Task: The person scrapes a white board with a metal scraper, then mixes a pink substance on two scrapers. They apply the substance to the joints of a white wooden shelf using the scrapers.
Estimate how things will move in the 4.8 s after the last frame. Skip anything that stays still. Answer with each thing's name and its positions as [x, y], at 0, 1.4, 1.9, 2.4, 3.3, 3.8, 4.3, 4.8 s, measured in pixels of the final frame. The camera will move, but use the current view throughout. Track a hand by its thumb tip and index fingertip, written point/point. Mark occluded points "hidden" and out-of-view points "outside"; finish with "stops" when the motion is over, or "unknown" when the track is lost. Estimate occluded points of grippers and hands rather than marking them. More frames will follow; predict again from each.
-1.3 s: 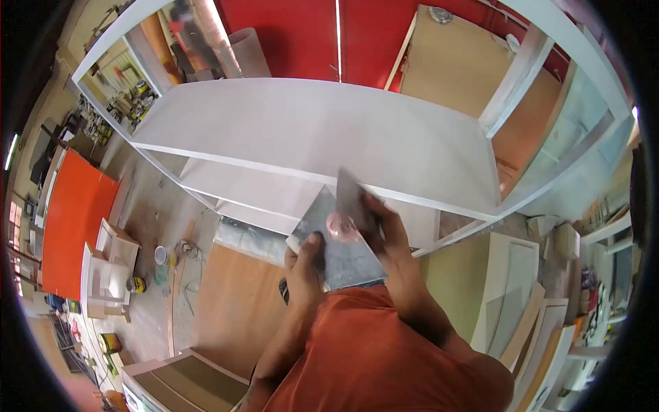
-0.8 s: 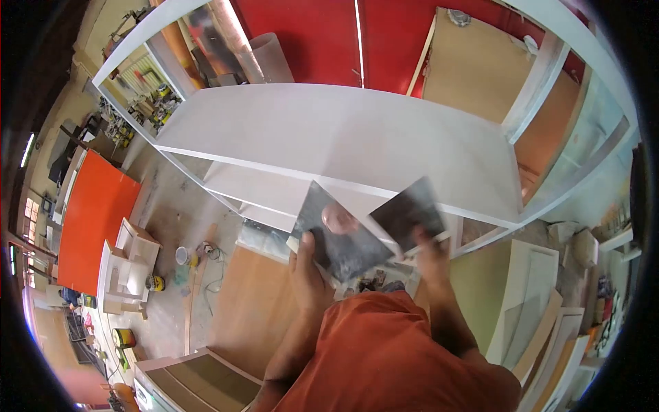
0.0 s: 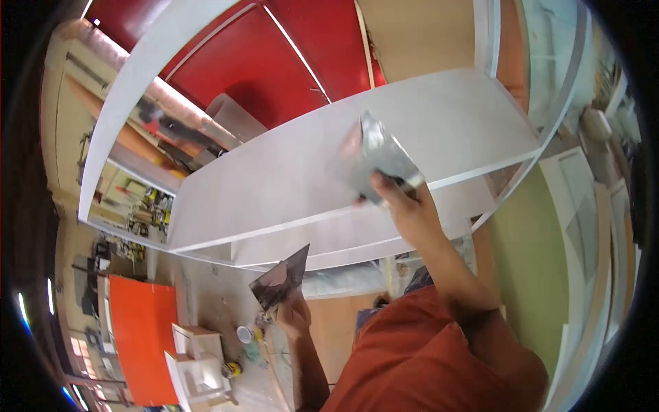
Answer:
dark metal scraper: [375, 161] outside outside outside [360, 114] [343, 132] [358, 57] outside
wide metal scraper with pink putty: [281, 280] [229, 237] [236, 236] [240, 232] [310, 152] [288, 147] [273, 162] [243, 198]
left hand: [289, 299]/[279, 281] [229, 252]/[225, 234] [239, 247]/[233, 229] [242, 245]/[232, 225] [290, 143]/[306, 127] [315, 158]/[308, 129] [282, 181]/[271, 153] [254, 215]/[240, 192]
right hand: [376, 177]/[371, 161] outside outside outside [365, 128]/[347, 115] [360, 124]/[344, 119] [350, 75]/[357, 44] outside

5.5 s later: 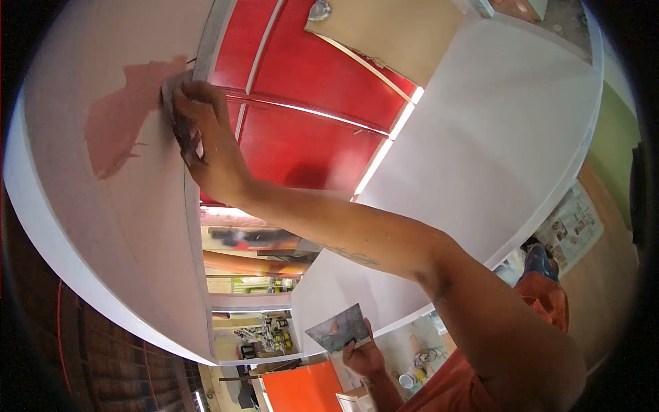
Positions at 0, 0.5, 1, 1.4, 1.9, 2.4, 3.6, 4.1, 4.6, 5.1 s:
dark metal scraper: [180, 111] [225, 81] [193, 110] [173, 125] [215, 187] [137, 137] [138, 111] [207, 75] [321, 335] [205, 129]
wide metal scraper with pink putty: [340, 330] [349, 316] [356, 321] [356, 318] [365, 312] [368, 314] [364, 313] [355, 308] [291, 278] [333, 317]
left hand: [355, 343]/[335, 323] [354, 331]/[341, 309] [360, 336]/[348, 316] [359, 334]/[350, 313] [369, 325]/[361, 302] [369, 328]/[363, 307] [366, 327]/[360, 308] [357, 323]/[350, 301] [325, 305]/[318, 300] [319, 318]/[316, 300]
right hand: [191, 139]/[180, 98] [233, 86]/[220, 89] [203, 114]/[184, 115] [185, 133]/[162, 142] [232, 210]/[201, 137] [153, 177]/[144, 196] [162, 179]/[143, 176] [229, 99]/[189, 111] [350, 331]/[316, 348] [237, 179]/[216, 152]

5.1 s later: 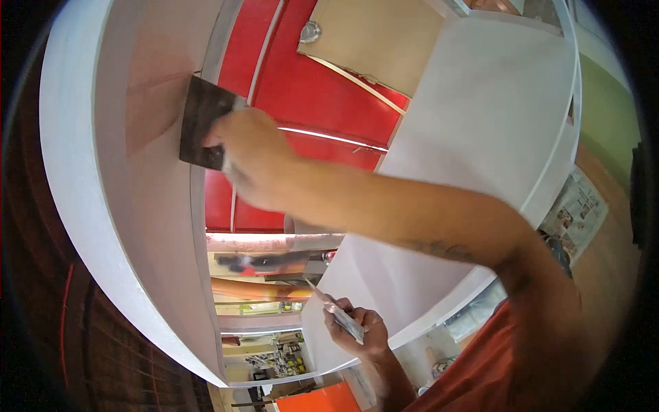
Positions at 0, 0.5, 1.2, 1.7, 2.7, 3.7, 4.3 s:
dark metal scraper: [210, 124] [315, 226] [182, 146] [354, 297] [357, 235] [202, 115] [203, 104]
wide metal scraper with pink putty: [338, 313] [361, 316] [358, 322] [369, 327] [370, 305] [352, 344] [361, 343]
left hand: [323, 316]/[319, 296] [347, 315]/[347, 300] [337, 323]/[341, 306] [339, 310]/[347, 291] [376, 314]/[365, 298] [368, 355]/[348, 340] [386, 351]/[358, 339]
right hand: [238, 167]/[220, 145] [337, 253]/[309, 224] [196, 196]/[185, 146] [378, 294]/[339, 288] [362, 240]/[352, 225] [214, 118]/[206, 90] [208, 123]/[199, 88]

